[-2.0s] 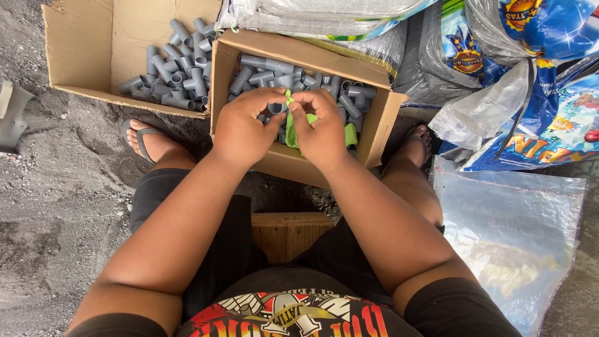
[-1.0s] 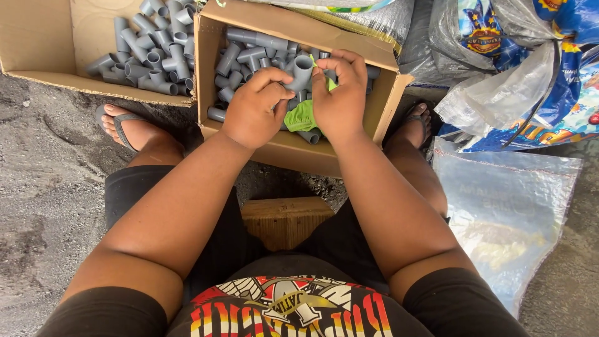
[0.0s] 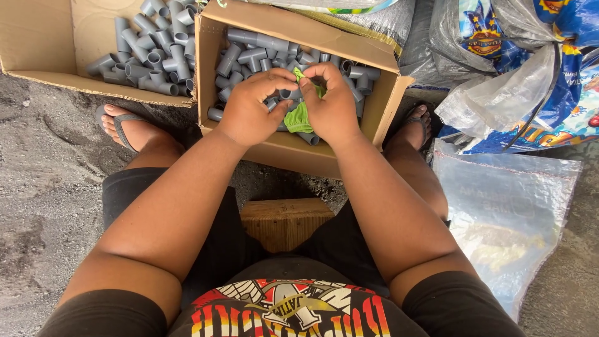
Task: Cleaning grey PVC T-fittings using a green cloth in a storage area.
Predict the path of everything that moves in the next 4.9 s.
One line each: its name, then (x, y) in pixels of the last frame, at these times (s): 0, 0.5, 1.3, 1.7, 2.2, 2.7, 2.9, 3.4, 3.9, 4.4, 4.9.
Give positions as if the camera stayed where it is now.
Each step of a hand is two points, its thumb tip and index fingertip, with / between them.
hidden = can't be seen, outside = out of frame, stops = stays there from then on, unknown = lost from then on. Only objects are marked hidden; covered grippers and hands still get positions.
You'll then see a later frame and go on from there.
green cloth: (299, 112) (302, 117) (299, 117) (298, 118) (316, 111) (339, 113) (338, 114) (338, 114) (294, 106) (290, 96) (294, 101)
grey PVC T-fitting: (290, 86) (289, 88) (287, 80) (290, 86) (293, 84) (296, 89) (290, 86) (285, 83) (266, 67) (265, 68) (262, 61)
left hand: (291, 99)/(296, 87) (301, 101)/(295, 73) (285, 91)/(282, 49) (293, 94)/(297, 66) (292, 96)/(290, 68) (298, 102)/(293, 76) (299, 95)/(293, 76) (292, 93)/(290, 82) (275, 75)/(268, 55) (275, 73)/(272, 60) (270, 65)/(266, 48)
right hand: (305, 80)/(305, 74) (306, 82)/(322, 71) (299, 78)/(293, 77) (309, 75)/(304, 72) (282, 94)/(299, 77) (280, 96)/(305, 74) (273, 103)/(304, 74) (273, 103)/(297, 62) (295, 92)/(297, 82) (286, 95)/(292, 89) (295, 86)/(302, 86)

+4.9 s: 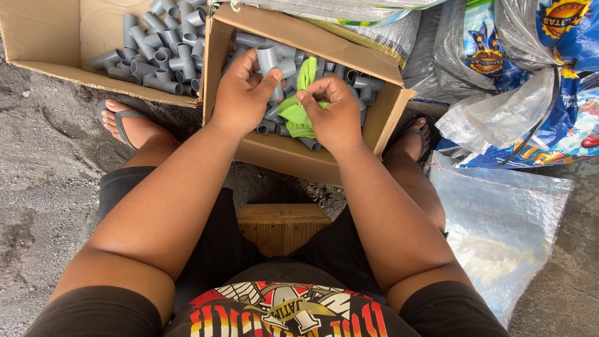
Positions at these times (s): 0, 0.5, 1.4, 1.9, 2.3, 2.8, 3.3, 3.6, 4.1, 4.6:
green cloth: (299, 108) (300, 111) (299, 116) (315, 119) (376, 100) (375, 104) (372, 109) (335, 105) (325, 92) (313, 83)
grey PVC T-fitting: (271, 67) (287, 77) (217, 73) hidden hidden hidden hidden (165, 39) stops
grey PVC T-fitting: hidden hidden hidden hidden hidden hidden (320, 82) (273, 81) (281, 84) (289, 74)
left hand: (278, 72)/(275, 55) (292, 90)/(290, 63) (208, 68)/(190, 71) (203, 65)/(180, 56) (283, 125)/(283, 112) (297, 147)/(319, 144) (320, 81)/(314, 61) (272, 74)/(280, 62) (270, 74)/(277, 74) (279, 62)/(294, 67)
right hand: (301, 93)/(309, 94) (300, 97)/(300, 75) (306, 89)/(305, 72) (342, 86)/(337, 54) (419, 65)/(408, 59) (413, 77)/(392, 81) (409, 73)/(395, 82) (342, 94)/(336, 101) (319, 85)/(322, 77) (303, 78)/(307, 69)

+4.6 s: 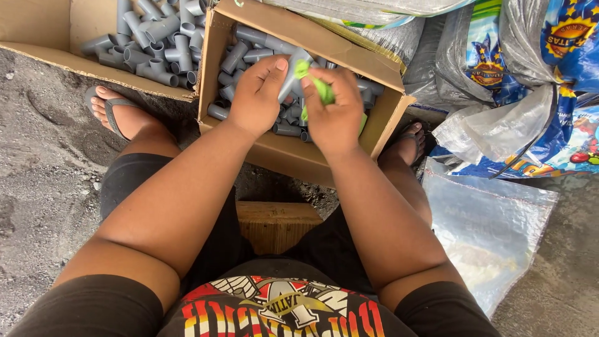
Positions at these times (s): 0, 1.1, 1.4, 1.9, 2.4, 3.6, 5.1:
green cloth: (316, 86) (319, 96) (305, 107) (307, 113) (308, 109) (311, 109) (312, 103)
grey PVC T-fitting: (292, 75) (297, 80) (297, 75) (294, 84) (293, 84) (292, 87) (287, 87)
left hand: (283, 62)/(297, 68) (289, 68)/(298, 91) (287, 65)/(286, 93) (303, 88)/(302, 69) (303, 90)/(298, 64) (294, 100)/(295, 68) (283, 100)/(298, 56)
right hand: (306, 81)/(311, 72) (313, 81)/(316, 75) (298, 95)/(298, 86) (318, 78)/(313, 58) (316, 81)/(313, 63) (297, 91)/(292, 77) (304, 87)/(305, 75)

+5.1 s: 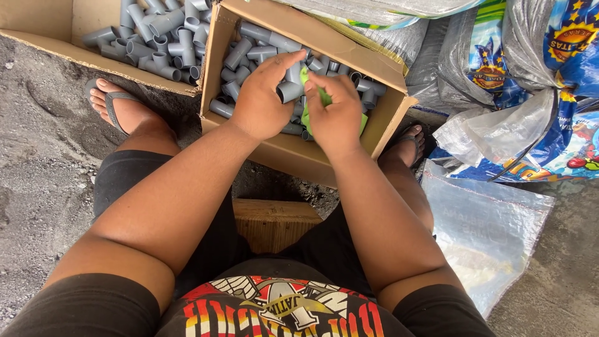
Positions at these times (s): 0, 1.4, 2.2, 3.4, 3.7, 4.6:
green cloth: (316, 101) (311, 109) (308, 116) (313, 98) (311, 101) (303, 95)
grey PVC T-fitting: (292, 84) (297, 88) (292, 77) (286, 65) stops
left hand: (287, 97)/(304, 53) (307, 100)/(303, 61) (309, 94)/(296, 74) (299, 82)/(291, 55) (298, 83)/(296, 79) (292, 65)/(290, 84)
right hand: (309, 85)/(310, 73) (316, 80)/(315, 70) (310, 87)/(310, 64) (320, 82)/(334, 58) (330, 98)/(321, 71) (300, 93)/(305, 69)

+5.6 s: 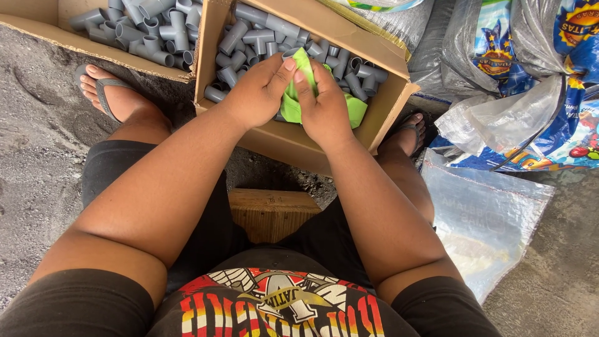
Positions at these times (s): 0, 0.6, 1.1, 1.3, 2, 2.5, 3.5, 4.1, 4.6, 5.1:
green cloth: (298, 90) (299, 90) (300, 90) (299, 96) (304, 87) (293, 80) (295, 88) (315, 63) (312, 91) (317, 103)
grey PVC T-fitting: (290, 58) (293, 60) (297, 61) (294, 64) (285, 55) (284, 51) (287, 44) (290, 76) (297, 71) (313, 78)
left hand: (291, 61)/(289, 84) (286, 73)/(294, 80) (296, 68)/(284, 86) (302, 77)/(299, 75) (293, 58)/(280, 76) (284, 56)/(293, 67) (285, 56)/(283, 45) (291, 87)/(297, 60) (298, 78)/(309, 54) (311, 87)/(322, 60)
right hand: (299, 73)/(293, 65) (297, 81)/(297, 56) (305, 77)/(304, 53) (308, 76)/(304, 51) (295, 82)/(301, 53) (294, 83)/(294, 51) (278, 96)/(302, 47) (297, 89)/(296, 59) (320, 76)/(313, 54) (338, 77)/(335, 63)

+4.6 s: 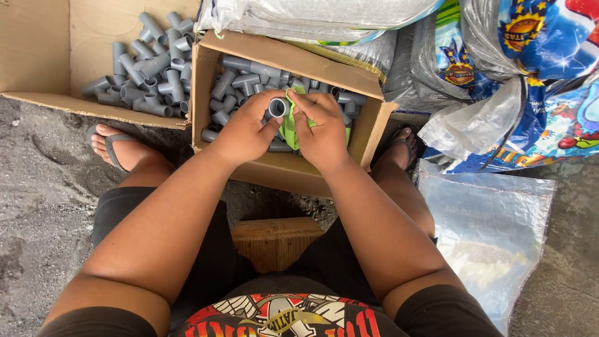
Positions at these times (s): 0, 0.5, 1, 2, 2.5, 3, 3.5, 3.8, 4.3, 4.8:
green cloth: (295, 122) (302, 131) (296, 132) (304, 125) (292, 128) (303, 122) (289, 130) (310, 121) (287, 130) (294, 127)
grey PVC T-fitting: (279, 107) (294, 110) (280, 105) (280, 103) (280, 102) (281, 103) (280, 104) (285, 100) (277, 103) (274, 104)
left hand: (280, 113)/(288, 91) (293, 118)/(300, 95) (287, 117)/(280, 100) (276, 119)/(272, 95) (280, 119)/(272, 96) (283, 119)/(274, 99) (279, 118)/(275, 102) (278, 118)/(273, 109) (269, 120)/(274, 115) (263, 117)/(270, 123)
right hand: (300, 108)/(290, 90) (318, 106)/(312, 95) (288, 112)/(292, 97) (286, 114)/(280, 99) (297, 100)/(295, 95) (288, 107)/(287, 100) (288, 107)/(287, 99) (283, 116)/(281, 108) (297, 100)/(295, 97) (292, 111)/(288, 111)

